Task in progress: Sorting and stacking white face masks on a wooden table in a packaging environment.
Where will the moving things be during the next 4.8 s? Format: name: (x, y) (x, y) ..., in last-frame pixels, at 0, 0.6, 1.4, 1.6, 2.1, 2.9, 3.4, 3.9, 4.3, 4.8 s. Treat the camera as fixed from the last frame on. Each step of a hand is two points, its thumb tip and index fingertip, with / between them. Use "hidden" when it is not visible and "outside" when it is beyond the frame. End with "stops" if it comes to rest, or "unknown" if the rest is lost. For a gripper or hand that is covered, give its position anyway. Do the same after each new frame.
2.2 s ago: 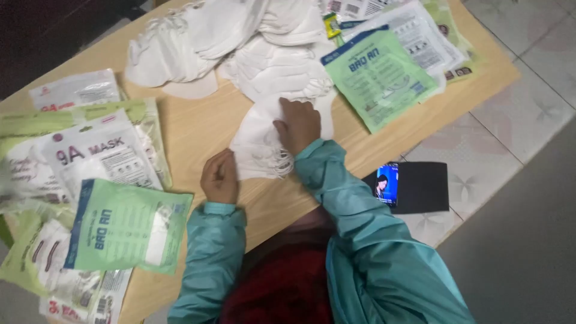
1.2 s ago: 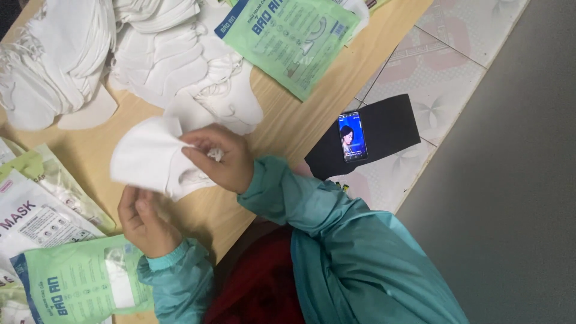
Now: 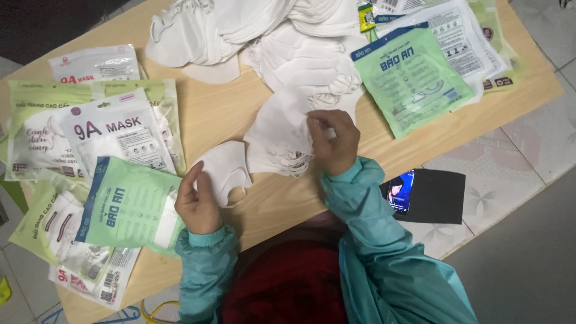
stack of white face masks: (223, 171) (236, 171) (230, 174) (238, 182) (243, 172) (250, 185) (243, 185) (233, 181) (240, 182) (230, 182)
left hand: (202, 176)/(199, 166) (214, 176)/(203, 166) (208, 175)/(206, 166) (215, 174)/(218, 162) (207, 178)/(218, 169) (206, 178)/(222, 169) (223, 185)/(216, 173) (209, 183)/(210, 175) (223, 182)/(216, 170) (207, 184)/(204, 177)
right hand: (312, 119)/(311, 114) (279, 157)/(275, 150) (308, 123)/(313, 116) (288, 144)/(292, 134) (280, 158)/(278, 154) (297, 150)/(294, 145) (294, 124)/(303, 114) (301, 123)/(303, 114) (259, 173)/(260, 163) (292, 141)/(292, 127)

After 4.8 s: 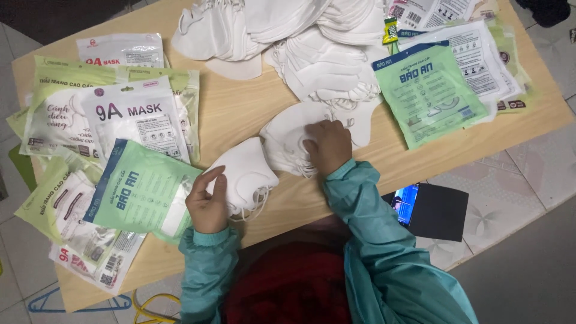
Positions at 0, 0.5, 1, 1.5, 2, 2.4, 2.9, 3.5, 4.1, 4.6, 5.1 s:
stack of white face masks: (245, 176) (244, 176) (248, 178) (242, 177) (273, 202) (253, 183) (243, 183) (254, 184) (245, 182) (243, 184) (252, 185)
left hand: (223, 176)/(221, 168) (218, 174)/(222, 168) (224, 180)/(220, 172) (219, 179)/(215, 167) (260, 190)/(258, 180) (232, 183)/(229, 172) (221, 183)/(221, 174) (234, 177)/(237, 173) (221, 180)/(213, 165) (219, 181)/(221, 174) (227, 181)/(226, 177)
right hand: (307, 142)/(308, 129) (310, 146)/(306, 137) (290, 158)/(289, 154) (315, 170)/(312, 161) (288, 190)/(285, 184) (300, 137)/(300, 122) (308, 138)/(305, 130) (272, 171)/(266, 165) (305, 137)/(304, 130) (315, 137)/(309, 131) (276, 171)/(272, 163)

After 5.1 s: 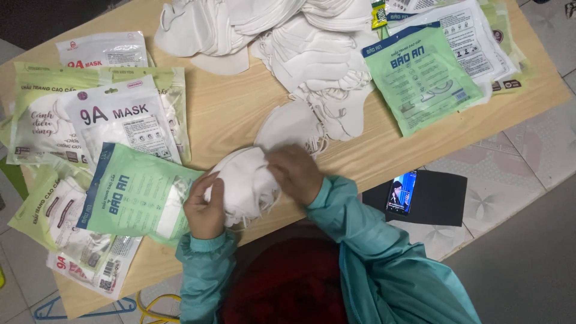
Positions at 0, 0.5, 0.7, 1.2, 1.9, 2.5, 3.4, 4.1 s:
stack of white face masks: (245, 184) (235, 182) (234, 183) (238, 180) (238, 183) (286, 166) (309, 165) (303, 114)
stack of white face masks: (289, 129) (289, 129) (289, 129) (289, 129) (289, 129) (289, 129) (289, 129) (241, 128)
left hand: (219, 181)/(218, 177) (205, 182)/(206, 175) (206, 182)/(206, 175) (222, 182)/(215, 175) (206, 187)/(197, 176) (264, 181)/(232, 138) (304, 169)/(295, 156) (233, 130)/(200, 119)
right hand: (268, 168)/(264, 160) (291, 144)/(290, 139) (291, 144)/(289, 137) (250, 188)/(246, 175) (249, 149)/(250, 115) (296, 180)/(302, 149) (313, 171)/(320, 148) (305, 119)/(330, 101)

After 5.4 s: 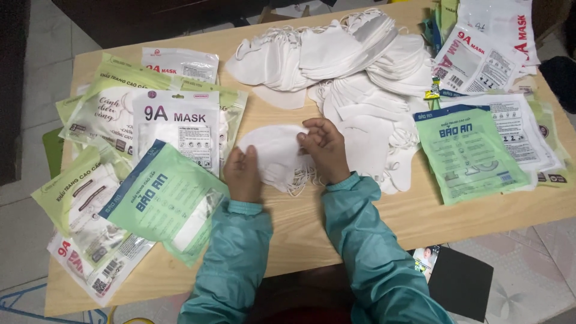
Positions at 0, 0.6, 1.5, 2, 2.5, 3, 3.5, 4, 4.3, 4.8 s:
stack of white face masks: (275, 157) (242, 148) (264, 153) (227, 146) (225, 147) (259, 157) (237, 150) (234, 150) (233, 148) (254, 153)
left hand: (250, 148)/(250, 160) (226, 152)/(197, 138) (250, 150)/(241, 139) (206, 156)/(180, 146) (208, 156)/(204, 145) (244, 153)/(239, 144) (217, 156)/(217, 146) (214, 156)/(213, 146) (215, 154)/(211, 145) (227, 153)/(225, 147)
right hand: (300, 137)/(305, 126) (292, 151)/(298, 124) (293, 139)/(298, 134) (293, 148)/(306, 123) (308, 131)/(312, 122) (288, 143)/(290, 135) (291, 153)/(303, 127) (306, 136)/(311, 122) (311, 132)/(316, 119) (282, 154)/(288, 138)

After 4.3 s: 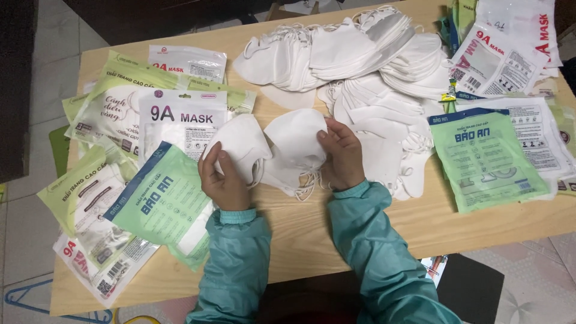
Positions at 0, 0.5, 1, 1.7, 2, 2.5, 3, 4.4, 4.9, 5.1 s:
stack of white face masks: (240, 148) (261, 153) (227, 150) (238, 149) (259, 153) (245, 150) (236, 146) (237, 148) (257, 155) (246, 150)
left hand: (222, 155)/(218, 145) (234, 154)/(232, 147) (198, 162)/(186, 155) (211, 158)/(205, 146) (230, 154)/(224, 142) (225, 158)/(221, 150) (219, 158)/(212, 148) (215, 157)/(211, 148) (238, 154)/(232, 148) (219, 158)/(212, 152)
right hand: (320, 133)/(326, 120) (290, 156)/(297, 138) (307, 152)/(298, 143) (321, 135)/(322, 134) (293, 152)/(294, 149) (303, 154)/(318, 133) (311, 137)/(318, 126) (321, 132)/(324, 126) (293, 147)/(296, 141) (292, 163)/(303, 141)

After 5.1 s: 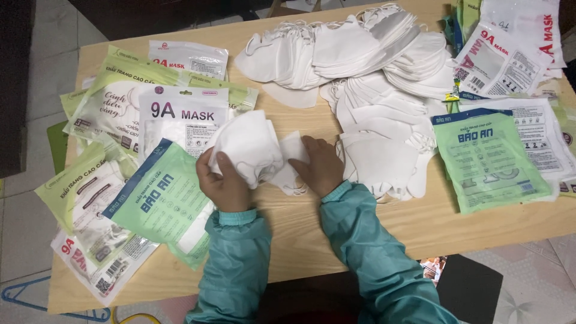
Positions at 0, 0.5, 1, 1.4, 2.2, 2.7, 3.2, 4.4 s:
stack of white face masks: (378, 159) (378, 159) (378, 159) (378, 159) (378, 159) (378, 159) (378, 159) (395, 167)
stack of white face masks: (248, 148) (236, 148) (273, 155) (274, 157) (278, 164) (277, 165) (277, 170) (312, 177)
left hand: (220, 156)/(213, 150) (211, 158)/(209, 147) (246, 154)/(246, 144) (251, 154)/(254, 145) (252, 155)/(257, 157) (251, 153)/(255, 157) (248, 151)/(252, 153) (298, 168)/(297, 159)
right hand: (293, 162)/(305, 139) (321, 134)/(327, 123) (299, 145)/(305, 131) (297, 145)/(307, 129) (308, 141)/(313, 133) (302, 147)/(314, 130) (330, 134)/(336, 132) (385, 167)/(420, 151)

